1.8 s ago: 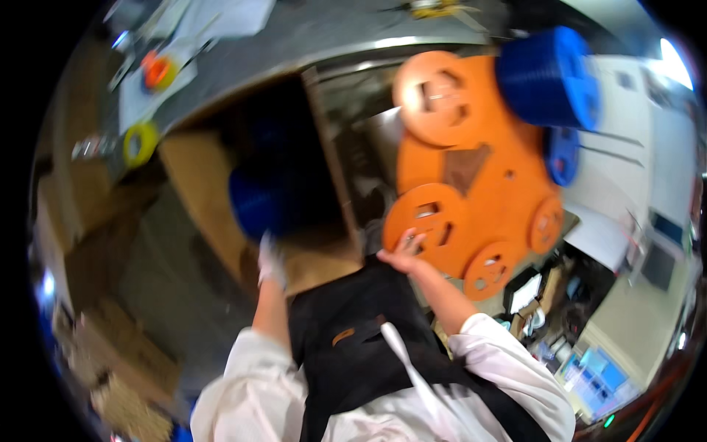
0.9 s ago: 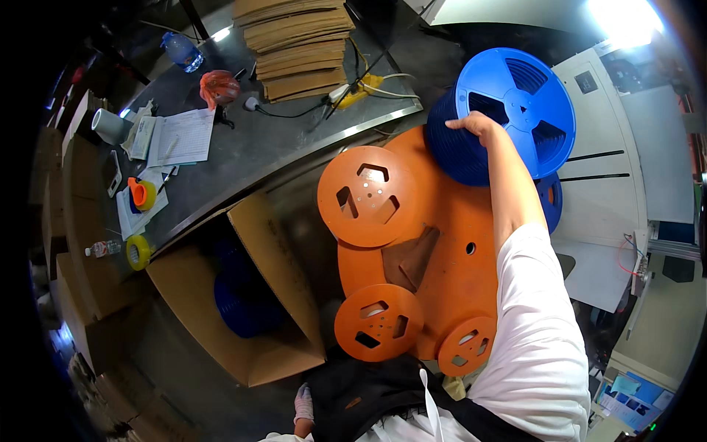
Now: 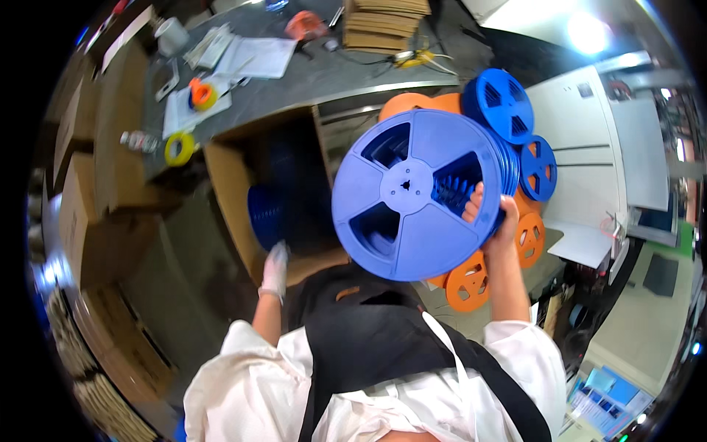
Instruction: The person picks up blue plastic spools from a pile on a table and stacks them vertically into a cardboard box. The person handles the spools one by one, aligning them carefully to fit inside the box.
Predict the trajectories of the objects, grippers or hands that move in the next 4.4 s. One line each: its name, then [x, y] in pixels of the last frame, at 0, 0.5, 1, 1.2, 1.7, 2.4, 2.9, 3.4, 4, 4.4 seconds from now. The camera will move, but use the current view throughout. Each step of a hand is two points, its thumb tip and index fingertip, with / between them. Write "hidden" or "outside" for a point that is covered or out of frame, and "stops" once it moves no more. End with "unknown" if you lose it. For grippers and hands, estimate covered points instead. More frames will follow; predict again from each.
stack of blue plastic spools: [422, 192] [322, 237] [337, 232] [337, 232] [357, 235] [360, 244] [381, 251] [380, 250] [361, 240] [369, 243]
blue plastic spool: [410, 188] [310, 239] [315, 228] [312, 227] [213, 202] [231, 211] [262, 186] [265, 181] hidden hidden
blue plastic spool: hidden hidden hidden hidden [334, 235] [338, 244] [362, 247] [361, 246] [335, 243] [344, 240]
left hand: [282, 249]/[284, 241] [332, 274]/[326, 227] [276, 290]/[280, 263] [269, 278]/[278, 266] [203, 264]/[207, 250] [239, 239]/[238, 234] [265, 206]/[261, 204] [280, 205]/[267, 185] [337, 267]/[335, 225] [294, 272]/[303, 263]
right hand: [499, 197]/[479, 191] [402, 296]/[381, 283] [407, 272]/[385, 263] [404, 253]/[372, 240] [428, 251]/[396, 245] [425, 261]/[399, 255] [441, 277]/[418, 270] [443, 288]/[420, 282] [433, 294]/[395, 293] [441, 246]/[404, 246]

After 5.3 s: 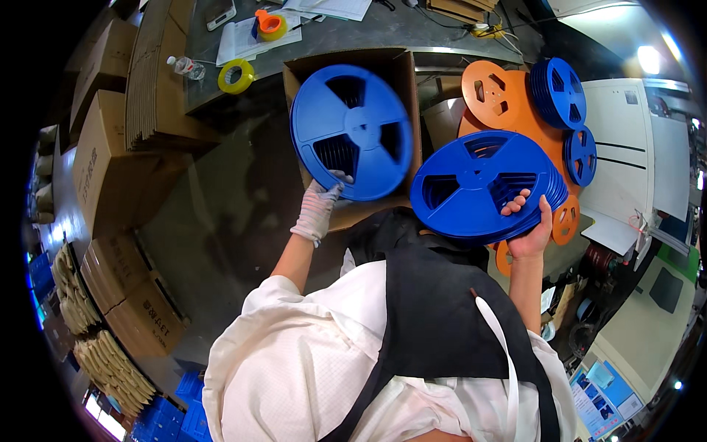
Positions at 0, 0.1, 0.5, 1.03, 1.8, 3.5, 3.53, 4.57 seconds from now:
stack of blue plastic spools: [486, 186] [488, 187] [494, 193] [505, 190] [492, 183] [499, 199] [499, 199] [492, 179]
blue plastic spool: [353, 130] [334, 138] [332, 127] [345, 114] hidden hidden hidden hidden
blue plastic spool: [478, 176] [480, 178] [487, 184] [497, 181] [477, 178] [318, 134] [319, 130] hidden
blue plastic spool: hidden hidden hidden hidden hidden [492, 189] [493, 189] [496, 172]
left hand: [342, 183]/[341, 174] [337, 178]/[336, 171] [334, 149]/[332, 151] [366, 145]/[352, 126] [405, 221]/[421, 195] [327, 156]/[323, 158] [326, 154]/[323, 156] [488, 193]/[490, 143]
right hand: [543, 196]/[527, 192] [543, 199]/[527, 195] [544, 212]/[529, 206] [554, 230]/[538, 226] [561, 233]/[538, 231] [546, 217]/[534, 211] [546, 217]/[534, 211] [572, 244]/[541, 249]

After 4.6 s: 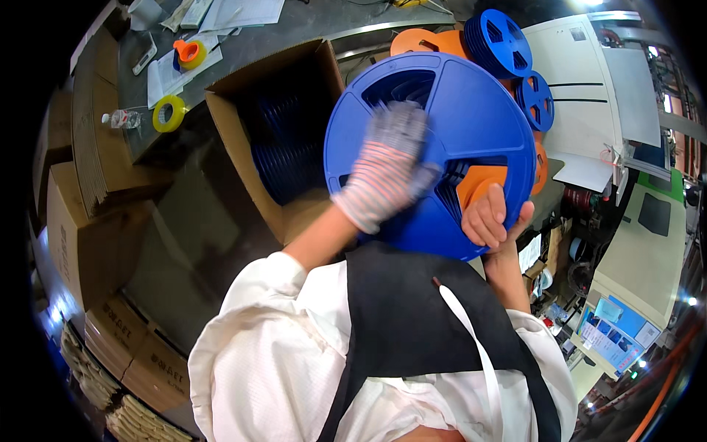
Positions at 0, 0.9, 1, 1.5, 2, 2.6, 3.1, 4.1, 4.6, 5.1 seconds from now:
stack of blue plastic spools: [431, 155] [458, 172] [459, 169] [461, 169] [446, 175] [453, 185] [461, 172] [467, 169] [461, 165] [451, 164]
blue plastic spool: [424, 150] [394, 134] [367, 125] [351, 129] [261, 155] [266, 136] [270, 125] hidden hidden hidden
blue plastic spool: hidden hidden [456, 167] [456, 165] [437, 169] [445, 179] [452, 166] [381, 127] [353, 126] [261, 152]
blue plastic spool: hidden hidden hidden hidden hidden hidden hidden [463, 166] [453, 160] [441, 160]
left hand: [432, 169]/[422, 115] [342, 199]/[349, 187] [327, 193]/[331, 180] [306, 192]/[310, 178] [274, 180]/[268, 177] [278, 157]/[271, 156] [321, 171]/[298, 140] [347, 202]/[348, 191] [318, 195]/[312, 187] [282, 186]/[280, 183]
right hand: [537, 206]/[503, 218] [511, 150]/[483, 144] [506, 156]/[486, 154] [499, 166]/[486, 165] [500, 172]/[487, 169] [505, 187]/[493, 183] [529, 198]/[514, 203] [525, 152]/[488, 146] [514, 154]/[486, 152] [507, 154]/[489, 158]

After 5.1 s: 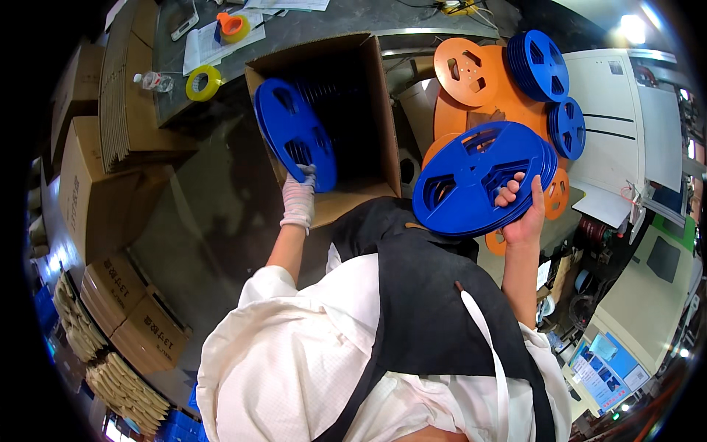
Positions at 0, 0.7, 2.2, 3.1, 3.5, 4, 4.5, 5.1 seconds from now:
stack of blue plastic spools: [483, 177] [484, 181] [512, 187] [496, 181] [494, 181] [495, 179] [445, 164] [456, 158]
blue plastic spool: [475, 171] [476, 174] [408, 121] [296, 145] [287, 123] [293, 117] hidden hidden
blue plastic spool: hidden hidden [507, 182] [489, 176] [487, 175] [490, 174] [439, 161] [450, 153]
left hand: [310, 171]/[309, 168] [302, 145]/[297, 139] [363, 186]/[367, 170] [304, 172]/[301, 161] [292, 146]/[290, 140] [315, 149]/[293, 133] [478, 192]/[490, 147] [353, 133]/[340, 115]
right hand: [538, 176]/[520, 176] [537, 183]/[520, 182] [571, 199]/[539, 176] [555, 188]/[526, 176] [551, 187]/[522, 177] [553, 195]/[525, 185] [548, 201]/[516, 206] [562, 205]/[531, 203]

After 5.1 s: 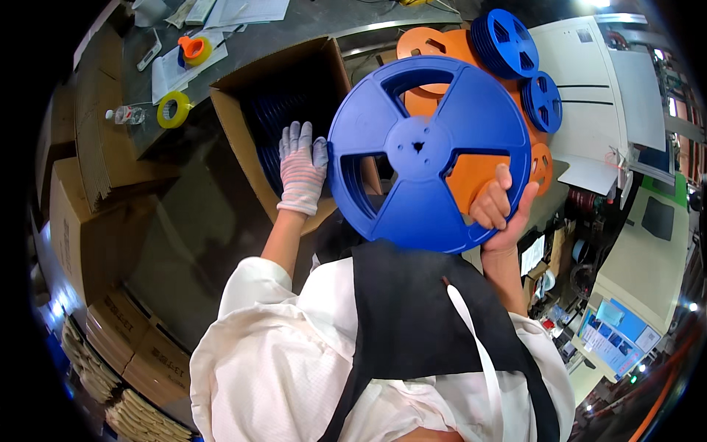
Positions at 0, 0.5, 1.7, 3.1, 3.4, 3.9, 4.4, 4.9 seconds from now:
stack of blue plastic spools: [426, 152] [435, 135] [456, 137] [455, 150] [454, 151] [445, 143] [408, 149] [427, 155]
blue plastic spool: [420, 148] [391, 135] [269, 142] [260, 155] [266, 148] [266, 148] hidden hidden
left hand: [322, 141]/[307, 125] [391, 156]/[378, 128] [257, 159]/[294, 136] [259, 157]/[271, 163] [262, 150]/[275, 158] [254, 170]/[270, 160] [458, 166]/[447, 119] [365, 149]/[351, 136]
right hand: [542, 184]/[509, 187] [455, 184]/[410, 156] [539, 163]/[513, 143] [524, 162]/[499, 150] [522, 164]/[498, 152] [521, 157]/[493, 143] [504, 164]/[467, 152] [517, 174]/[487, 158]

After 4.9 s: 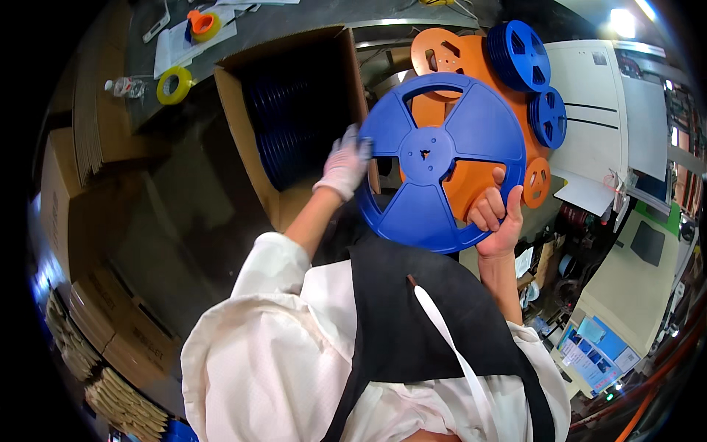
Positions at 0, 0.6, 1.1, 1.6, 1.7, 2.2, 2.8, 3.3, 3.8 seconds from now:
stack of blue plastic spools: [434, 158] [366, 124] [331, 130] [351, 133] [358, 136] [350, 142] [260, 165] [241, 129] [244, 117]
left hand: [368, 143]/[355, 129] [391, 157]/[387, 120] [298, 143]/[357, 136] [313, 140]/[347, 135] [291, 147]/[319, 139] [265, 176]/[274, 159] [276, 177]/[269, 164] [255, 146]/[251, 135] [257, 134]/[253, 122]
right hand: [524, 188]/[495, 169] [433, 228]/[409, 147] [481, 162]/[467, 141] [452, 158]/[448, 143] [453, 161]/[449, 146] [443, 163]/[435, 150] [448, 179]/[439, 172] [445, 185]/[436, 177] [444, 190]/[436, 182]

